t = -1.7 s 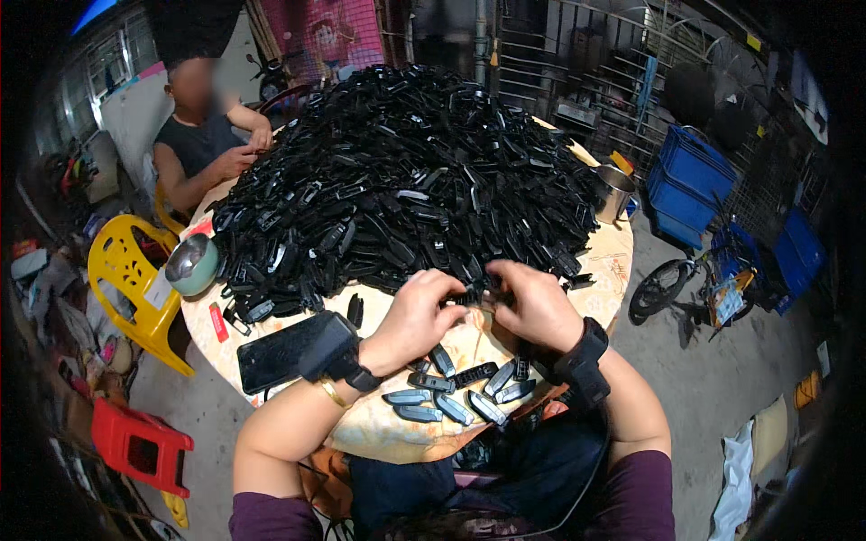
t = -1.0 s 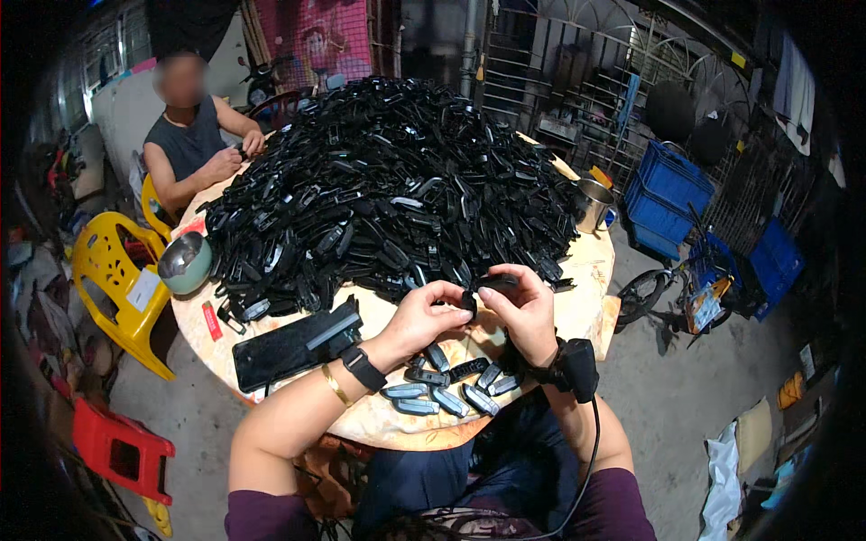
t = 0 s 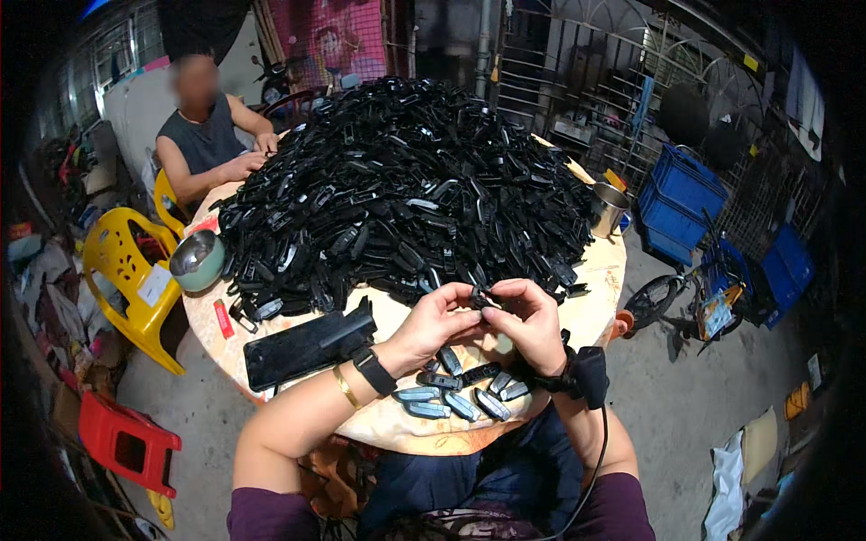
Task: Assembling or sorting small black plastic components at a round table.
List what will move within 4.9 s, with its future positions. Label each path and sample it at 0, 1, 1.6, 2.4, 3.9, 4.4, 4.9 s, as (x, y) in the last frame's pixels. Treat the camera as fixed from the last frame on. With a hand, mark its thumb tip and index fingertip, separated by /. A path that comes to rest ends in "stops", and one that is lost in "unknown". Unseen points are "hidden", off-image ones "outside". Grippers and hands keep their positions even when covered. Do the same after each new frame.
black plastic clip cover: (501, 302) (479, 306) hidden hidden hidden hidden hidden
black plastic clip body: hidden hidden hidden (478, 344) (449, 292) (448, 288) (454, 299)
left hand: (479, 313)/(484, 296) (458, 306)/(473, 290) (469, 324)/(472, 294) (481, 359)/(489, 328) (450, 302)/(446, 282) (448, 297)/(450, 277) (440, 301)/(453, 285)
right hand: (487, 310)/(494, 292) (470, 325)/(475, 307) (513, 315)/(515, 289) (515, 333)/(513, 323) (469, 278)/(459, 273) (459, 293)/(468, 284) (455, 314)/(456, 300)

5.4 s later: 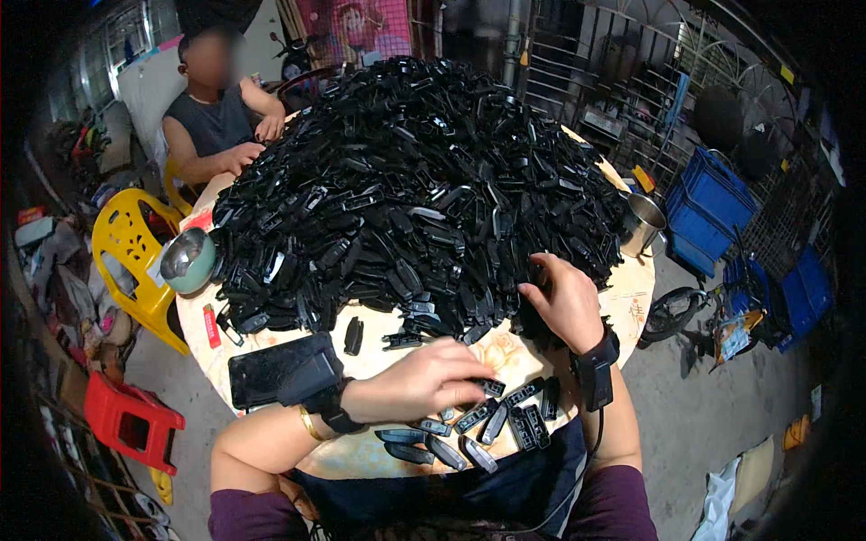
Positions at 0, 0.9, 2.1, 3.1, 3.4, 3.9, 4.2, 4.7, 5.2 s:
black plastic clip: (539, 277) (467, 319) (462, 324) hidden hidden hidden hidden hidden hidden
black plastic clip cover: hidden hidden hidden (483, 316) (488, 306) (502, 280) (503, 278) (474, 312) (462, 309)
black plastic clip body: hidden hidden hidden hidden hidden hidden (472, 302) (451, 307) (448, 313)
left hand: (477, 399)/(493, 374) (447, 317)/(451, 307) (446, 320)/(460, 302) (443, 357)/(454, 328) (415, 334)/(420, 323) (461, 337)/(453, 313) (470, 332)/(477, 309) (447, 294)/(445, 289) (448, 327)/(464, 290)
right hand: (530, 283)/(538, 259) (478, 323)/(469, 302) (457, 345)/(465, 328) (476, 333)/(483, 312) (477, 329)/(483, 304) (505, 288)/(494, 280) (505, 288)/(497, 272) (483, 319)/(476, 296) (478, 320)/(469, 301)

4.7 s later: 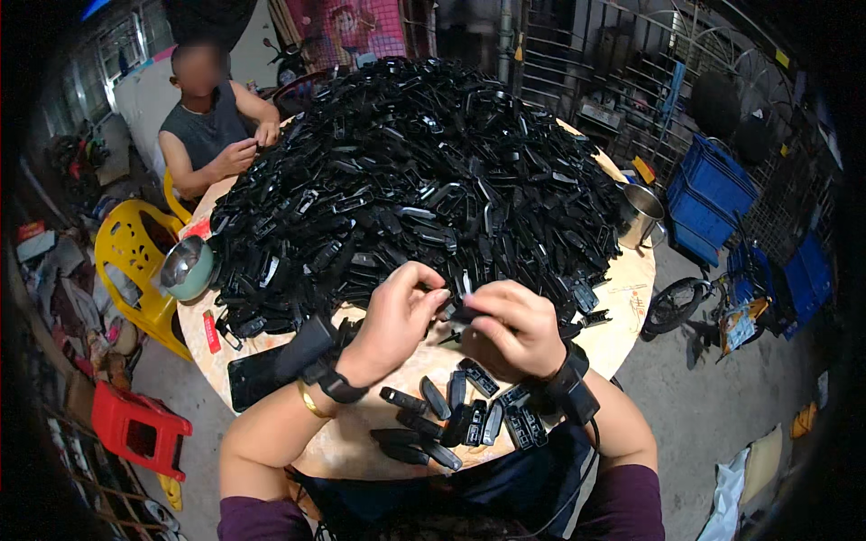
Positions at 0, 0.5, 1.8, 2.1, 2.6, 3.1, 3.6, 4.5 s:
black plastic clip body: hidden hidden hidden (467, 318) (451, 312) (435, 308) (467, 334) (448, 305)
black plastic clip cover: hidden hidden hidden (489, 288) (493, 279) (487, 277) (488, 292) (472, 314)
left hand: (441, 293)/(439, 288) (442, 326)/(457, 289) (465, 351)/(477, 325) (472, 333)/(473, 303) (450, 318)/(446, 292) (425, 316)/(435, 290) (454, 345)/(465, 326) (442, 314)/(446, 285)
right hand: (477, 317)/(468, 295) (472, 319)/(463, 300) (485, 298)/(496, 275) (482, 299)/(489, 269) (482, 301)/(486, 257) (483, 290)/(485, 272) (478, 303)/(480, 282) (456, 330)/(467, 307)

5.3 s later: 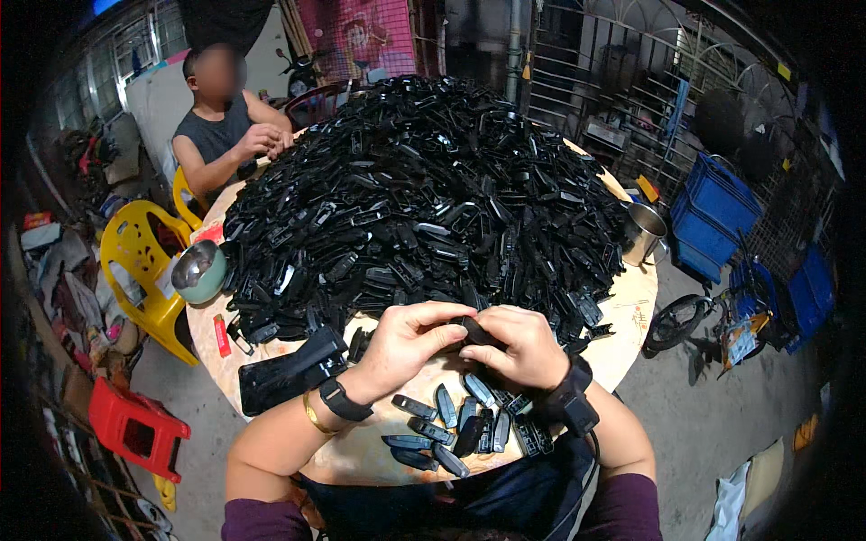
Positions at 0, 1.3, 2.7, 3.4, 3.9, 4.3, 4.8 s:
black plastic clip: hidden (515, 288) (474, 326) hidden hidden hidden hidden
black plastic clip body: hidden hidden hidden hidden (433, 294) (452, 304) (456, 312)
black plastic clip cover: hidden hidden hidden (462, 324) (486, 306) (473, 312) (476, 317)
left hand: (456, 333)/(473, 314) (490, 360)/(505, 346) (459, 323)/(477, 307) (417, 329)/(416, 317) (419, 306)/(419, 289) (455, 319)/(449, 294) (457, 327)/(458, 301)
right hand: (466, 353)/(474, 326) (527, 285)/(508, 274) (466, 347)/(471, 330) (474, 333)/(474, 316) (488, 311)/(491, 295) (469, 332)/(473, 295) (470, 335)/(472, 307)

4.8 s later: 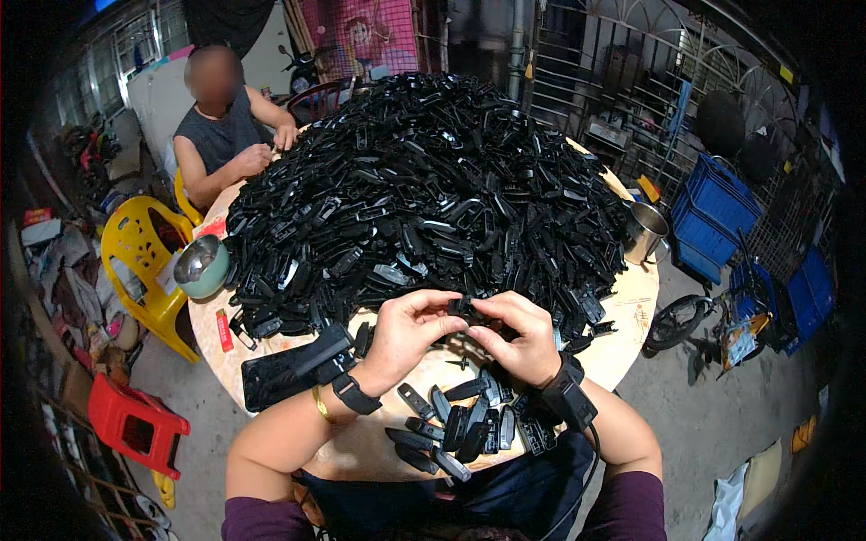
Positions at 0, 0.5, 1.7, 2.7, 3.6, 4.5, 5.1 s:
black plastic clip body: hidden hidden hidden (461, 317) (463, 311) (471, 332) (459, 370)
black plastic clip cover: hidden hidden (469, 321) (495, 302) (479, 315) hidden hidden
left hand: (460, 323)/(461, 297) (456, 315)/(468, 290) (411, 324)/(413, 303) (464, 330)/(459, 308) (458, 321)/(457, 298) (462, 337)/(477, 315) (410, 357)/(420, 338)
right hand: (473, 331)/(475, 303) (460, 344)/(468, 319) (481, 323)/(480, 308) (490, 319)/(491, 283) (484, 311)/(477, 302) (496, 307)/(491, 294) (531, 288)/(524, 276)

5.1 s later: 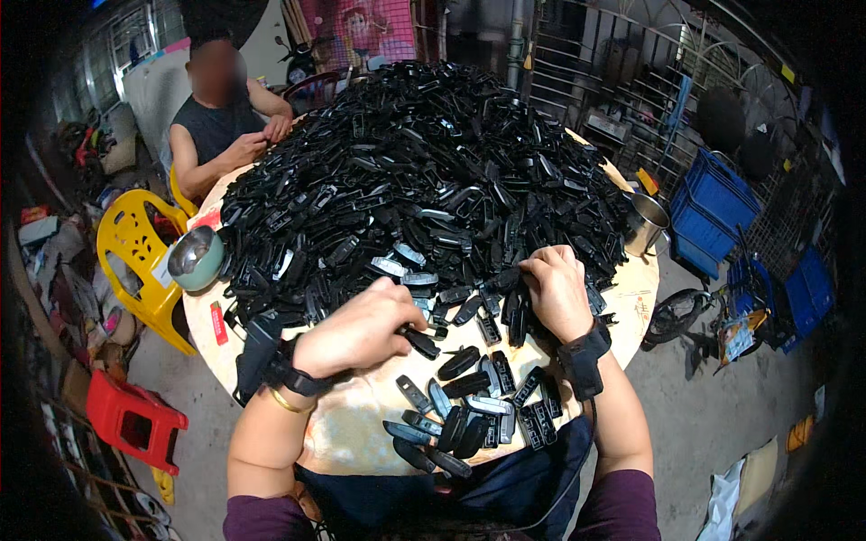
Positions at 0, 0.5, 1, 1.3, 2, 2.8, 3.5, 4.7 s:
black plastic clip body: (419, 341) (462, 307) (466, 307) (469, 304) (465, 308) hidden hidden hidden
black plastic clip cover: (521, 275) (511, 278) (502, 287) (495, 295) (476, 310) hidden hidden hidden
black plastic clip body: hidden hidden hidden hidden hidden hidden (494, 325) (465, 303)
left hand: (409, 348)/(419, 329) (459, 320)/(455, 311) (460, 315)/(465, 293) (464, 321)/(467, 295) (455, 312)/(461, 285) (486, 393)/(503, 373) (471, 337)/(483, 313) (463, 315)/(464, 288)
right hand: (532, 279)/(525, 266) (502, 290)/(507, 263) (494, 303)/(502, 266) (484, 306)/(482, 284) (466, 322)/(469, 298) (497, 336)/(508, 314) (547, 281)/(538, 253) (481, 308)/(472, 297)

